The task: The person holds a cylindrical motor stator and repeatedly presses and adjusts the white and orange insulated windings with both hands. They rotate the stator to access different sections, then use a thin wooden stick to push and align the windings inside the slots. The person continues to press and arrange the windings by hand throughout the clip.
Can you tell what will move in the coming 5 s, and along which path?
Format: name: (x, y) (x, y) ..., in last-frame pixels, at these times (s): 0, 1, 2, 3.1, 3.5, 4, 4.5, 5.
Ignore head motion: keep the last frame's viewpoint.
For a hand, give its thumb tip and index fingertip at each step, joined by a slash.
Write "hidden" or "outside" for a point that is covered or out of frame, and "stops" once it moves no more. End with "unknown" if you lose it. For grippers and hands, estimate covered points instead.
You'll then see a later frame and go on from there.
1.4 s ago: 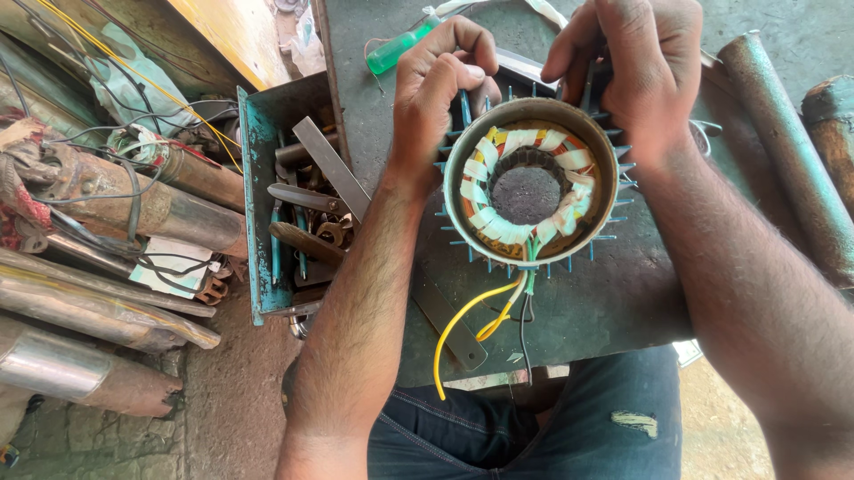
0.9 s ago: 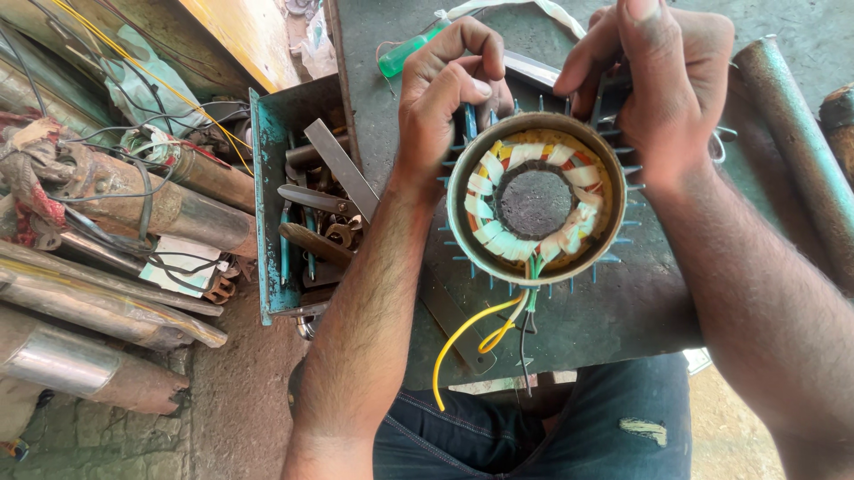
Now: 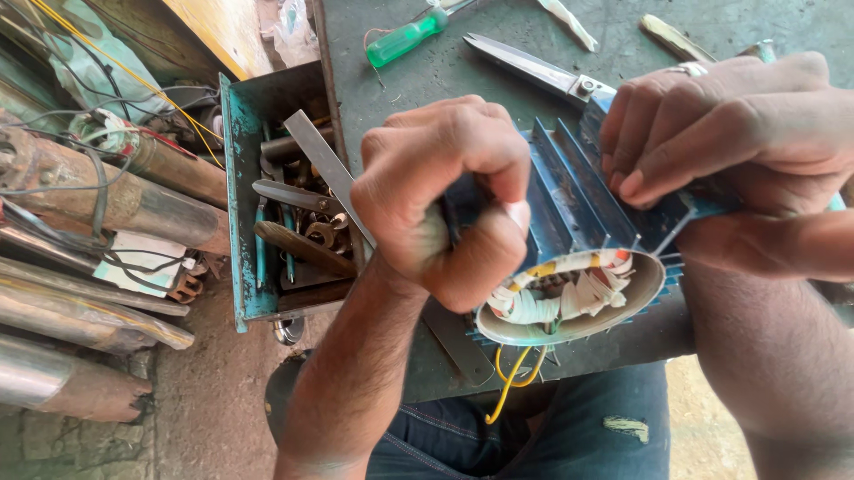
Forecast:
blue finned motor stator with windings: (567, 247) (607, 229) outside (558, 129) (562, 128) (576, 125) (579, 119) (574, 113)
left hand: (501, 199)/(503, 189) (460, 177)/(466, 170) unknown
right hand: (651, 225)/(639, 179) (647, 339)/(625, 272) unknown

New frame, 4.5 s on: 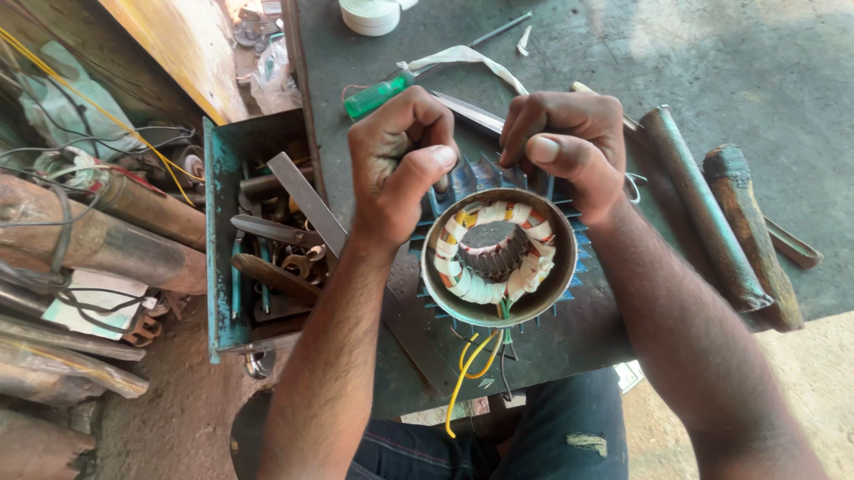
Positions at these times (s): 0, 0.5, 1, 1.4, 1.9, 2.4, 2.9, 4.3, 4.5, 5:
blue finned motor stator with windings: (499, 252) (495, 247) (495, 246) (490, 225) (478, 205) stops
knotted white plastic bag: hidden hidden hidden hidden outside outside hidden outside (511, 29) (515, 41)
left hand: (438, 152)/(436, 154) (433, 148)/(432, 149) (429, 140)/(435, 144) (423, 126)/(431, 132) (415, 120)/(423, 127) (414, 119)/(424, 125) (412, 118)/(420, 125) (407, 117)/(412, 132) stops
right hand: (543, 153)/(514, 162) (564, 117)/(506, 154) (550, 112)/(500, 152) (487, 161)/(516, 105) (508, 91)/(475, 128) (507, 90)/(473, 128) (505, 87)/(472, 124) outside (551, 1)/outside (542, 72)/(586, 36)

